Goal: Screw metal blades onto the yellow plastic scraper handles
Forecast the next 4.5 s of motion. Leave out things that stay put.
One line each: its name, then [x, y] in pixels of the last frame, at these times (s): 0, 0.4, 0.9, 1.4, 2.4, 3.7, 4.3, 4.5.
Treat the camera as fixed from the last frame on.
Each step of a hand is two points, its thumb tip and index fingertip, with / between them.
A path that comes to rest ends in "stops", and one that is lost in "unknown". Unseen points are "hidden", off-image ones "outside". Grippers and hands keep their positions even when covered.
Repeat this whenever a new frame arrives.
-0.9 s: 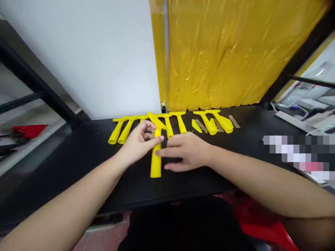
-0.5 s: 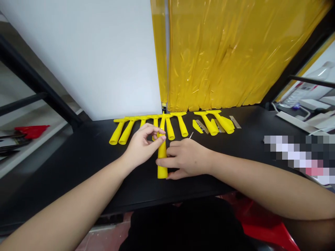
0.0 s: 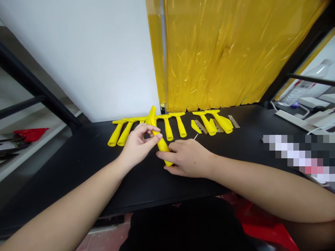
yellow scraper handle: [159, 139] [172, 125] [188, 125] [196, 128] [195, 122] stops
yellow scraper handle: [180, 124] [180, 124] [180, 124] [180, 124] [180, 124] [181, 118] [181, 118] [177, 117]
small screwdriver: [195, 137] [205, 133] [200, 135] [198, 136] hidden hidden hidden hidden
left hand: [162, 136]/[159, 132] [176, 131]/[173, 119] [190, 121]/[190, 118] [194, 123]/[195, 122] [200, 135]/[197, 128] [184, 126]/[183, 125] [187, 130]/[186, 129] [183, 129]/[182, 129]
right hand: [165, 167]/[161, 157] [168, 156]/[170, 143] [171, 160]/[177, 161] [170, 164]/[177, 163] [206, 128]/[210, 123] [193, 130]/[194, 127] stops

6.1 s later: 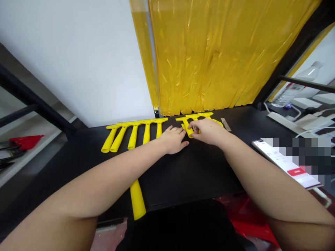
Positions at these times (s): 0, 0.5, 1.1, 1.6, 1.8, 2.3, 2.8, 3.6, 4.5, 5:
yellow scraper handle: [136, 190] [136, 190] [136, 190] [136, 190] [136, 190] [136, 190] [136, 190] [127, 189] [154, 158] [155, 160]
metal scraper blade: hidden hidden hidden hidden hidden hidden hidden [133, 155] [159, 132] [161, 134]
left hand: [189, 143]/[186, 132] [191, 145]/[189, 133] [182, 140]/[183, 129] [190, 139]/[188, 131] [190, 141]/[187, 133] [192, 140]/[188, 132] [163, 157]/[161, 147] [134, 181]/[138, 178] [161, 156]/[163, 153] [162, 158]/[165, 155]
right hand: [193, 134]/[188, 130] [193, 133]/[188, 129] [194, 136]/[191, 131] [194, 131]/[195, 131] [193, 131]/[195, 130] [207, 121]/[205, 122] [209, 125]/[208, 125] [201, 124]/[204, 123] [194, 126]/[197, 123] [183, 137]/[188, 130]

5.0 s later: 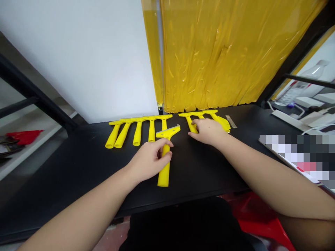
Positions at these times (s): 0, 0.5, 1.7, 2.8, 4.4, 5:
yellow scraper handle: [165, 153] [165, 154] [165, 155] [166, 155] [162, 145] [158, 140]
left hand: [170, 153]/[172, 150] [170, 154]/[173, 150] [171, 155]/[174, 151] [171, 156]/[174, 151] [166, 146]/[170, 140] [161, 141]/[165, 134]
right hand: [189, 133]/[193, 127] [203, 126]/[207, 121] [191, 132]/[195, 127] [217, 129]/[222, 121] unknown

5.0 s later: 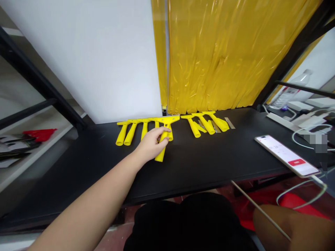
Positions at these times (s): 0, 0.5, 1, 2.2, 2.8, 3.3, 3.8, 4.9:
yellow scraper handle: [164, 137] [164, 141] [168, 157] [171, 155] stops
small screwdriver: hidden [209, 116] [189, 127] [184, 132] stops
metal scraper blade: hidden [179, 127] [188, 152] [191, 153] stops
left hand: [167, 139]/[170, 133] [164, 147]/[169, 135] [163, 161]/[175, 154] [174, 160]/[181, 152] stops

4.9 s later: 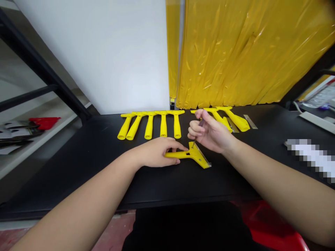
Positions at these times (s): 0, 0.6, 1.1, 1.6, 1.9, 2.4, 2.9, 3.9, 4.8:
small screwdriver: [198, 130] [197, 131] [209, 136] [206, 142] [207, 147] [206, 144] [206, 145] [206, 139] [204, 140]
right hand: [202, 107]/[200, 119] [200, 112]/[200, 120] [219, 110]/[214, 124] [210, 127]/[210, 134] [212, 144]/[211, 139] [211, 135]/[210, 135] [209, 137]/[203, 143] [203, 115]/[205, 132] [206, 123]/[197, 136]

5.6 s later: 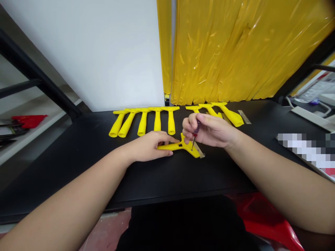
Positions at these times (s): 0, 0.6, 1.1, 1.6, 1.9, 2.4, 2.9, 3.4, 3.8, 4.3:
yellow scraper handle: [172, 147] [175, 143] [170, 146] [170, 147] [170, 146] [171, 147] [165, 136] [159, 134] [160, 131] [161, 131]
small screwdriver: [196, 134] [218, 114] [202, 121] [202, 128] [200, 130] [199, 132] [201, 121] [216, 133] [230, 147] [236, 148]
yellow blade clamp plate: hidden [191, 150] [191, 150] [191, 150] [191, 150] [191, 150] [191, 150] [191, 150] [191, 150] [184, 143]
left hand: [174, 154]/[180, 144] [175, 148]/[179, 140] [175, 141]/[180, 140] [176, 142]/[180, 141] [176, 141]/[180, 141] [177, 141]/[180, 141] [170, 128]/[172, 124] [168, 128]/[166, 122] [169, 133]/[167, 120] [169, 135]/[169, 122]
right hand: [196, 114]/[199, 128] [245, 80]/[218, 102] [191, 126]/[192, 117] [192, 139]/[190, 125] [192, 142]/[188, 127] [192, 142]/[188, 128] [196, 128]/[197, 115] [213, 139]/[211, 134] [222, 152]/[217, 146] [186, 162]/[180, 143]

